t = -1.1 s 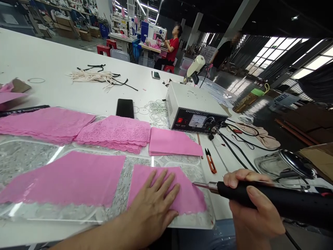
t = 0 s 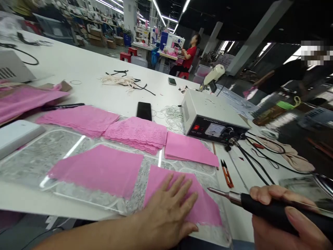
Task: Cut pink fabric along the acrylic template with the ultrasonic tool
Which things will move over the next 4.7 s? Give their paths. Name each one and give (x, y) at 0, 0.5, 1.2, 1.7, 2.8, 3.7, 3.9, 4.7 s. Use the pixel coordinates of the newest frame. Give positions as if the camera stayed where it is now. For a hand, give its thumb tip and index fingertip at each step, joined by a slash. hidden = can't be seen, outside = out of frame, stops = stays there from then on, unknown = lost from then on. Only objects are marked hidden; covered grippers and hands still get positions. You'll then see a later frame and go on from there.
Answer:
black ultrasonic cutting tool: (281, 214) (246, 185) (238, 181) (225, 176) (201, 172) (189, 167) (189, 167) (189, 172)
left hand: (199, 230)/(198, 194) (150, 212)/(160, 194) (147, 214)/(156, 195) (145, 219)/(154, 200) (143, 239)/(148, 210) (143, 243)/(147, 213) (142, 242)/(147, 213) (141, 243)/(146, 215)
right hand: (284, 208)/(289, 203) (229, 174)/(231, 169) (224, 173)/(227, 171) (208, 168)/(210, 164) (196, 166)/(198, 161) (180, 161)/(184, 157) (178, 161)/(182, 160) (180, 167)/(182, 164)

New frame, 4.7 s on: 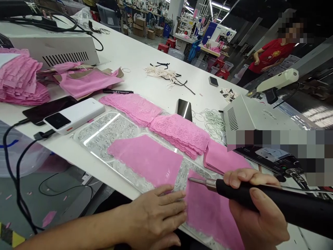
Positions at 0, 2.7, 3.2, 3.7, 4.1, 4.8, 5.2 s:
layered pink fabric and lace panel: (211, 210) (208, 184) (156, 161) (152, 163) stops
left hand: (185, 243)/(189, 218) (215, 161)/(217, 162) (127, 146)/(129, 143) (118, 147)/(108, 148) (115, 149)/(104, 150) (117, 147)/(105, 149) (117, 146)/(107, 149)

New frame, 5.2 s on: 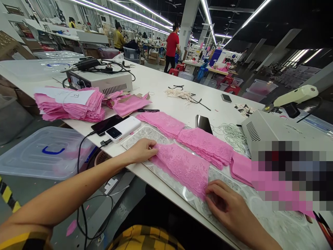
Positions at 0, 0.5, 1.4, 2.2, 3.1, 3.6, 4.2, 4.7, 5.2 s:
layered pink fabric and lace panel: (185, 168) (184, 168) (184, 165) (162, 124) (158, 120) stops
pink lace piece: hidden hidden hidden hidden hidden hidden (196, 142) (177, 166) (179, 166)
left hand: (158, 152)/(151, 153) (154, 152)/(147, 153) (151, 141)/(151, 145) (149, 112)/(149, 112) (188, 136)/(189, 131) (189, 137)/(188, 133) (171, 132)/(172, 137) (155, 145)/(157, 149) (182, 141)/(180, 142)

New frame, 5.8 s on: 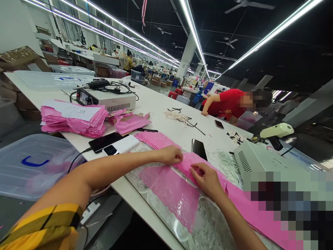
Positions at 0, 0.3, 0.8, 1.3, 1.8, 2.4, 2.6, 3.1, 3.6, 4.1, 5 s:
pink lace piece: hidden (191, 162) (192, 163) (217, 158) (247, 247) outside stops
plain pink fabric piece: hidden hidden hidden hidden hidden hidden hidden hidden (262, 212) (257, 210) outside
plain pink fabric piece: hidden hidden hidden hidden hidden hidden hidden hidden hidden (257, 210) outside
left hand: (184, 164)/(185, 160) (184, 163)/(183, 159) (184, 159)/(183, 154) (219, 171)/(210, 170) (207, 231)/(208, 231) (232, 202)/(230, 199) (235, 206)/(233, 198) (238, 204)/(236, 196) unknown
right hand: (191, 168)/(190, 168) (184, 161)/(182, 164) (197, 155)/(197, 159) (232, 153)/(233, 156) outside outside outside (271, 229)/(265, 226) (253, 214)/(253, 211) (277, 243)/(269, 232) outside

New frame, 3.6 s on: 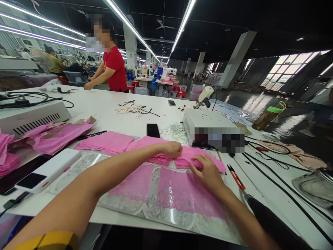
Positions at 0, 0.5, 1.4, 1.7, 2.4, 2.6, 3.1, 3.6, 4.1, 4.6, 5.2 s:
plain pink fabric piece: (195, 158) (191, 159) (190, 194) (191, 194) (188, 184) (186, 184) (184, 184) (184, 183) (184, 182) (185, 186) (180, 192)
plain pink fabric piece: hidden (191, 159) (192, 192) (192, 192) (187, 183) (185, 182) (183, 183) (183, 182) (183, 181) (186, 185) (189, 193)
right hand: (191, 163)/(191, 161) (207, 172)/(203, 168) (221, 204)/(212, 197) (222, 207)/(212, 195) (227, 209)/(219, 200) (225, 209)/(220, 200) (225, 207)/(221, 199) (225, 206)/(222, 200) (226, 206)/(222, 201) (231, 213)/(223, 206) (209, 209)/(211, 200)

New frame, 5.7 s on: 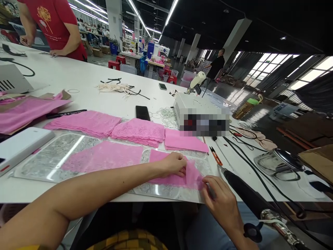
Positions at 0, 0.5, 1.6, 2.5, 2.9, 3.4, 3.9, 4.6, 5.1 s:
plain pink fabric piece: (182, 171) (182, 169) (118, 156) (107, 149) (88, 163) (97, 165) (105, 164) (108, 159) (108, 159)
left hand: (188, 165)/(186, 166) (188, 166)/(186, 166) (107, 141)/(105, 143) (107, 135)/(101, 136) (78, 150)/(71, 154) (65, 168)/(69, 168) (91, 164)/(98, 164) (98, 174)/(111, 158) (129, 175)/(143, 165)
right hand: (205, 184)/(202, 182) (205, 180)/(198, 174) (160, 179)/(159, 176) (142, 173)/(144, 175) (134, 169)/(135, 173) (141, 154)/(144, 158) (141, 154)/(141, 153) (145, 175)/(139, 172) (197, 182)/(193, 176)

